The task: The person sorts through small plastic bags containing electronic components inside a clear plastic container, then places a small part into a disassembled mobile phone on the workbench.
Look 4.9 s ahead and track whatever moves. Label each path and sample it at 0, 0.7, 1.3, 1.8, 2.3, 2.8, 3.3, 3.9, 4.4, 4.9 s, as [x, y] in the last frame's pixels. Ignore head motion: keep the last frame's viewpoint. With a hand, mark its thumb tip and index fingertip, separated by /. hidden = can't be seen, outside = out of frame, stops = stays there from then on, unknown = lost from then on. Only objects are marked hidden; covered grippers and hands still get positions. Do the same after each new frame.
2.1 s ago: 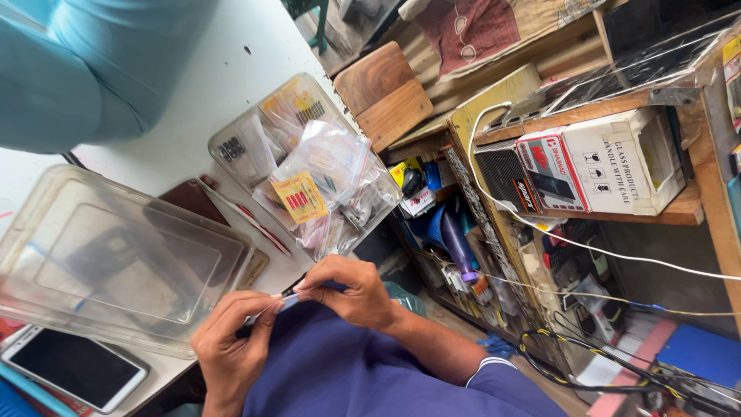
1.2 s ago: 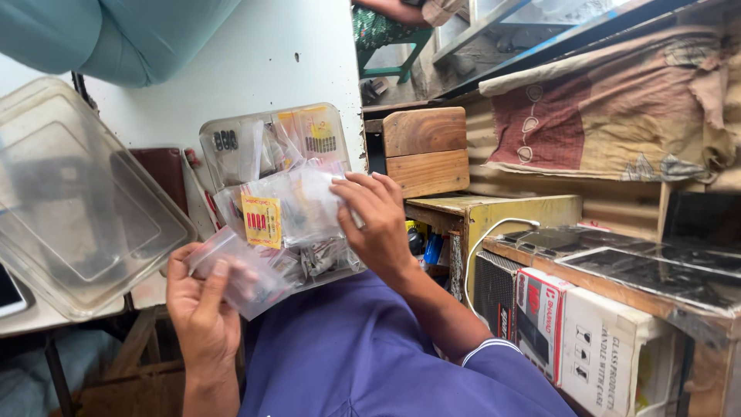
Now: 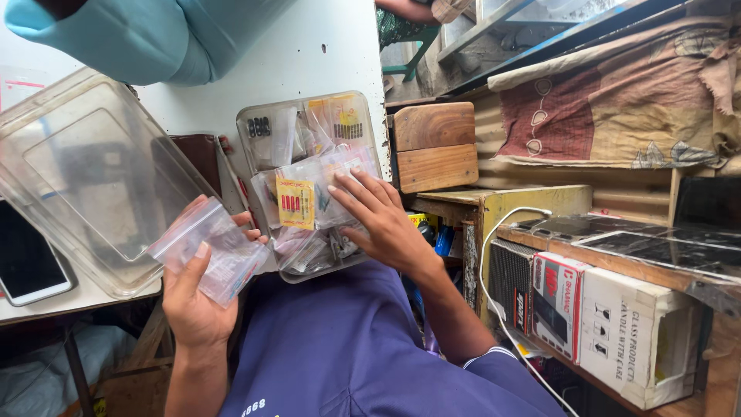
stack of small zip bags: [211, 251] [275, 246] [239, 254] [239, 255] [284, 247] [242, 242] [242, 241] [241, 242] [238, 243] [269, 247]
clear bag with white and orange label: [344, 182] [344, 182] [344, 182] [340, 181] [301, 214] [241, 222] [240, 223] [237, 223] [237, 223] [273, 229]
pink bag with yellow print: hidden hidden hidden hidden [360, 182] [351, 182] [362, 195] [347, 207] [345, 193] [292, 274]
left hand: [204, 250]/[205, 202] [263, 242]/[277, 217] [212, 235]/[242, 205] [215, 245]/[242, 212] [266, 233]/[286, 208] [229, 238]/[229, 210] [225, 241]/[226, 214] [225, 239]/[226, 212] [225, 241]/[225, 212] [255, 239]/[267, 217]
right hand: [345, 232]/[334, 194] [317, 233]/[305, 218] [313, 241]/[307, 217] [333, 212]/[329, 185] [304, 266]/[297, 234] [342, 208]/[346, 182] [401, 175]/[386, 163] [372, 185]/[351, 175] [353, 203]/[342, 193] [323, 261]/[311, 230]

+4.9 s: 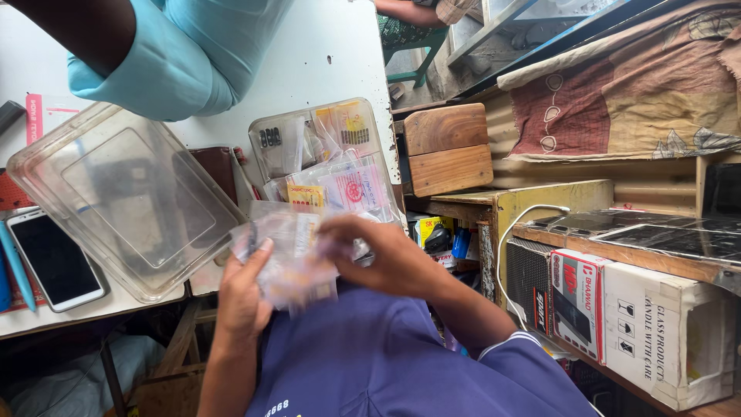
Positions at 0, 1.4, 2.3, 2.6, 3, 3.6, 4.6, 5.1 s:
stack of small zip bags: [281, 253] [290, 258] [287, 258] [305, 270] [299, 254] [290, 243] [324, 264] [237, 263]
pink bag with yellow print: [303, 278] [307, 235] [333, 315] [305, 266] [304, 248] [347, 230] [333, 256] [245, 270]
left hand: [268, 245]/[279, 224] [279, 250]/[287, 231] [289, 249]/[297, 226] [277, 251]/[297, 233] [294, 254]/[286, 228] [271, 231]/[283, 214] [290, 288]/[296, 249] [229, 257]/[251, 230]
right hand: [332, 264]/[319, 234] [338, 222]/[331, 185] [348, 282]/[325, 263] [319, 244]/[302, 218] [326, 253]/[324, 220] [355, 235]/[351, 208] [346, 266]/[349, 216] [350, 242]/[347, 216]

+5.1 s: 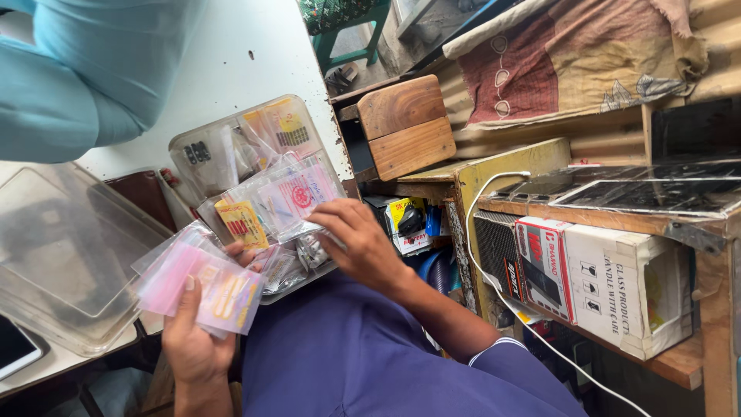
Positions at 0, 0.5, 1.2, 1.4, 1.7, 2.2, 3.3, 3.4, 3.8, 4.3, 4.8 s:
stack of small zip bags: [199, 283] [206, 282] [264, 282] [231, 283] [199, 289] [200, 283] [245, 269] [252, 265] [228, 271] [249, 288] [228, 290]
pink bag with red round stamp: [299, 196] [293, 226] [268, 286] [235, 290] [201, 295] [205, 291] [246, 274] [250, 274] [228, 279] hidden hidden
clear bag with blue part: hidden hidden hidden hidden hidden hidden [290, 199] [290, 199] [293, 200] [285, 238] [233, 312]
left hand: [187, 279]/[209, 246] [192, 277]/[230, 247] [245, 274]/[268, 254] [211, 285]/[241, 249] [182, 295]/[212, 243] [186, 286]/[215, 243] [203, 263]/[242, 233] [207, 265]/[247, 231] [208, 264]/[247, 232] [226, 267]/[274, 253] [147, 284]/[240, 243]
right hand: [316, 241]/[307, 215] [308, 248]/[293, 210] [311, 272]/[283, 283] [306, 216]/[297, 199] [273, 231]/[276, 187] [276, 217]/[278, 184] [305, 267]/[289, 250] [288, 274]/[268, 257] [310, 236]/[302, 209] [322, 234]/[313, 233] [305, 250]/[287, 254]

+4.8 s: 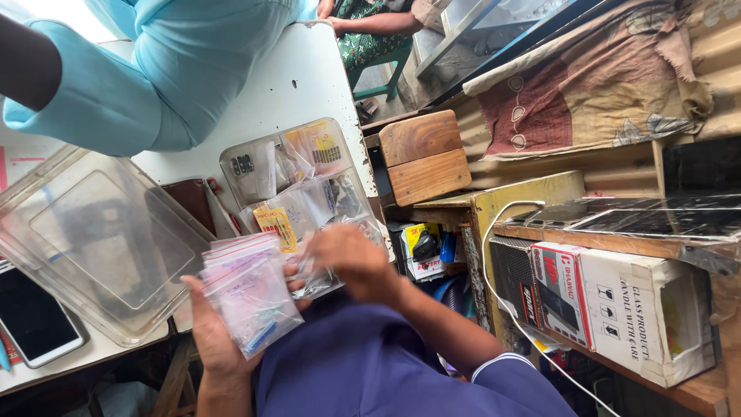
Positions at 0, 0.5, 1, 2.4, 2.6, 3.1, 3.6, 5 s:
stack of small zip bags: [251, 293] [237, 296] [237, 293] [267, 247] [256, 248] [258, 255] [246, 254] [224, 258]
clear bag with blue part: [257, 313] [242, 316] [247, 312] hidden hidden hidden hidden hidden
clear zip bag of tiny metal parts: hidden hidden hidden hidden hidden [308, 224] [285, 253] [295, 258]
left hand: [179, 281]/[265, 249] [180, 292]/[249, 253] [215, 285]/[252, 253] [243, 252]/[283, 221] [223, 249]/[269, 215] [251, 256]/[271, 225] [248, 255]/[263, 229] [233, 266]/[245, 227]
right hand: [326, 258]/[311, 261] [313, 204]/[303, 187] [359, 202]/[350, 185] [295, 284]/[271, 255] [286, 300]/[268, 271] [329, 241]/[323, 229] [315, 254]/[312, 235] [321, 247]/[313, 244]

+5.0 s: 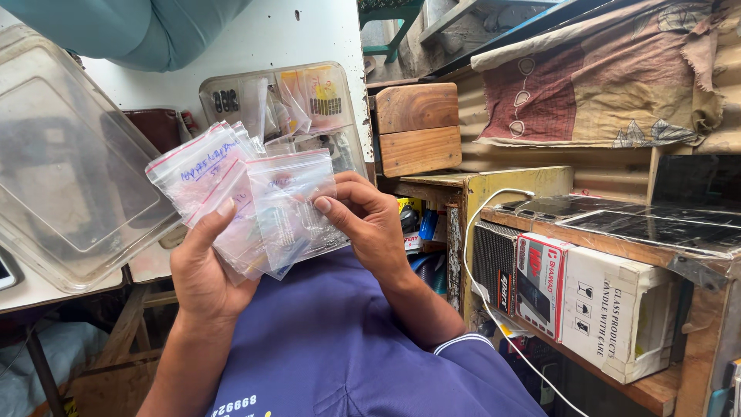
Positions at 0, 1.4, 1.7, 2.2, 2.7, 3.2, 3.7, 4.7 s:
stack of small zip bags: [214, 199] [198, 202] [194, 206] [251, 209] [198, 224] [166, 237] [155, 244] [190, 234]
clear zip bag of tiny metal parts: [292, 211] [320, 198] [328, 197] [263, 222] [213, 240] [179, 251] [168, 255] [201, 246]
yellow SK Royal packet: [263, 181] [263, 181] [263, 181] [263, 181] [263, 181] [263, 181] [252, 178] [279, 207]
left hand: [224, 208]/[240, 170] [202, 209]/[227, 165] [191, 213]/[212, 165] [184, 221]/[242, 170] [196, 231]/[217, 195] [149, 249]/[196, 214] [141, 254]/[177, 208] [219, 245]/[227, 207]
right hand: [322, 204]/[313, 199] [348, 202]/[335, 200] [359, 199]/[343, 191] [316, 233]/[324, 185] [326, 202]/[330, 168] [354, 182]/[353, 165] [269, 200]/[269, 152] [316, 206]/[308, 204]

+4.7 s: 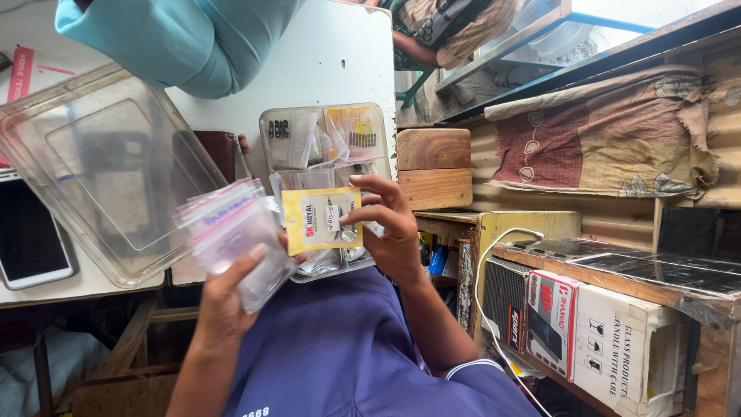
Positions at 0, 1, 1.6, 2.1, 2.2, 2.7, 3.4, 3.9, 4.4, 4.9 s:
stack of small zip bags: [235, 240] [236, 226] [200, 255] [169, 254] [173, 258] [194, 245] [251, 235] [259, 227] [252, 223] [222, 205]
yellow SK Royal packet: [322, 220] [301, 233] [229, 262] [198, 274] [200, 276] [215, 266] [263, 251] [274, 244] [264, 245] [241, 232]
bunch of small clear bags: [315, 180] [315, 180] [315, 180] [317, 195] [324, 190] [333, 198] [321, 205] [316, 214] [312, 209] [305, 212]
left hand: [261, 252]/[268, 219] [281, 231]/[260, 200] [209, 257]/[217, 226] [196, 267]/[204, 229] [196, 267]/[215, 235] [215, 254]/[228, 222] [281, 242]/[289, 226] [299, 242]/[293, 212] [296, 232]/[286, 209] [268, 218]/[255, 193]
right hand: [350, 224]/[345, 220] [324, 243]/[316, 214] [293, 255]/[283, 228] [325, 192]/[338, 183] [335, 187]/[342, 183] [360, 186]/[356, 182] [329, 231]/[350, 226] [334, 240]/[338, 242] [316, 246]/[317, 222] [351, 232]/[331, 221]

